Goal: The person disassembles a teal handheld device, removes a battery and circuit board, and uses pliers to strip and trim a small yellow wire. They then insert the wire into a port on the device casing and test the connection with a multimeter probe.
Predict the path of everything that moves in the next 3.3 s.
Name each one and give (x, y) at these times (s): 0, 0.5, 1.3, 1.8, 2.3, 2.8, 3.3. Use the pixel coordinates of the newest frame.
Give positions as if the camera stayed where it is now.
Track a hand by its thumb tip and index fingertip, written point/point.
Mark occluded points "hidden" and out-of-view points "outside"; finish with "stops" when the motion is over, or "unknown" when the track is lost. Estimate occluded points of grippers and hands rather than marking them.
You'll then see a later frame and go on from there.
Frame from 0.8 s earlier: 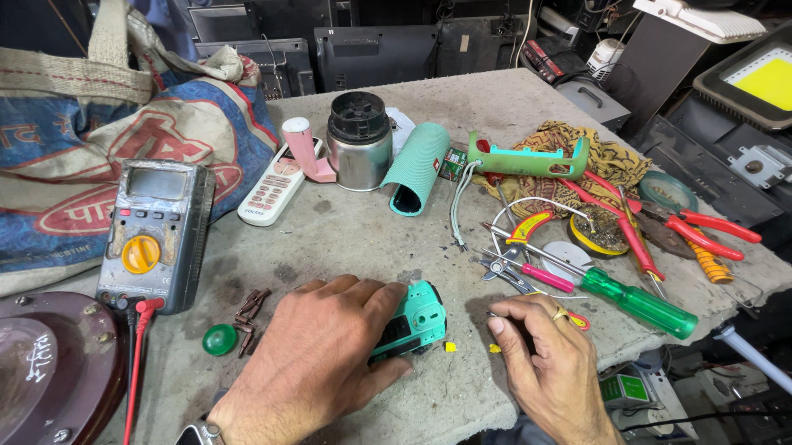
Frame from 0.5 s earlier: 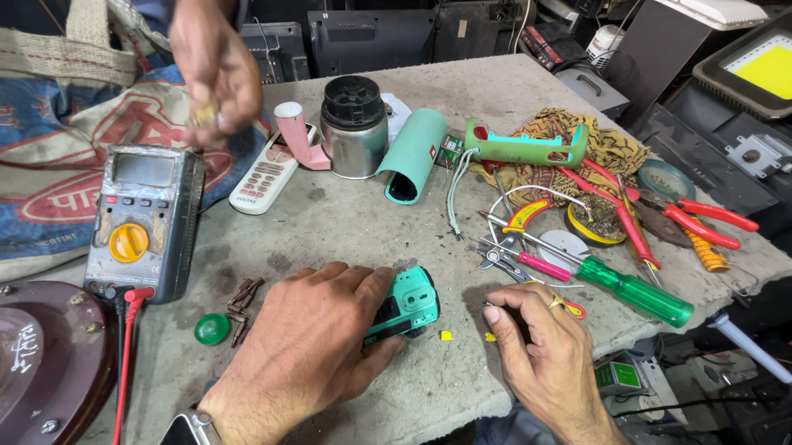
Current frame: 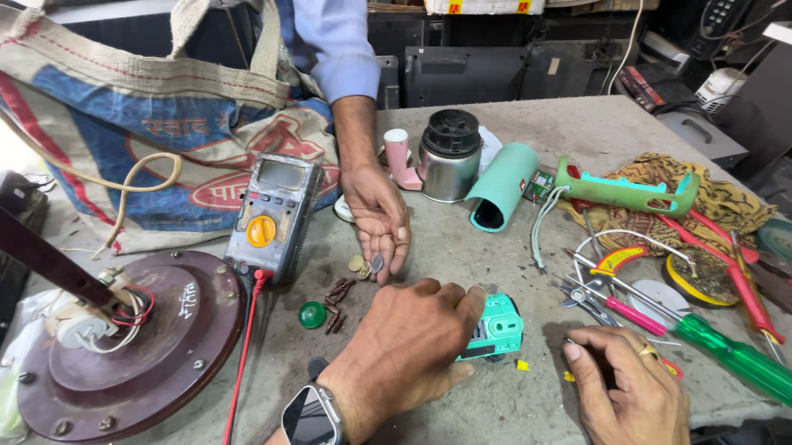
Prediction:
teal cylindrical speaker body: (455, 329) (452, 335) (450, 341) (467, 308) (471, 308) (466, 303) (470, 312)
teal curved plastic cover panel: hidden hidden (525, 364) (530, 330) (531, 378) stops
left hand: (465, 373)/(473, 296) (475, 391)/(470, 303) (475, 354)/(477, 305) (523, 357)/(503, 258) (534, 391)/(506, 278) (508, 329)/(506, 286) (389, 252)/(391, 224)
right hand: (568, 346)/(576, 334) (571, 353)/(576, 337) (564, 345)/(568, 330) (577, 330)/(584, 319) (575, 336)/(581, 325) (547, 308)/(555, 300) (580, 338)/(594, 333)

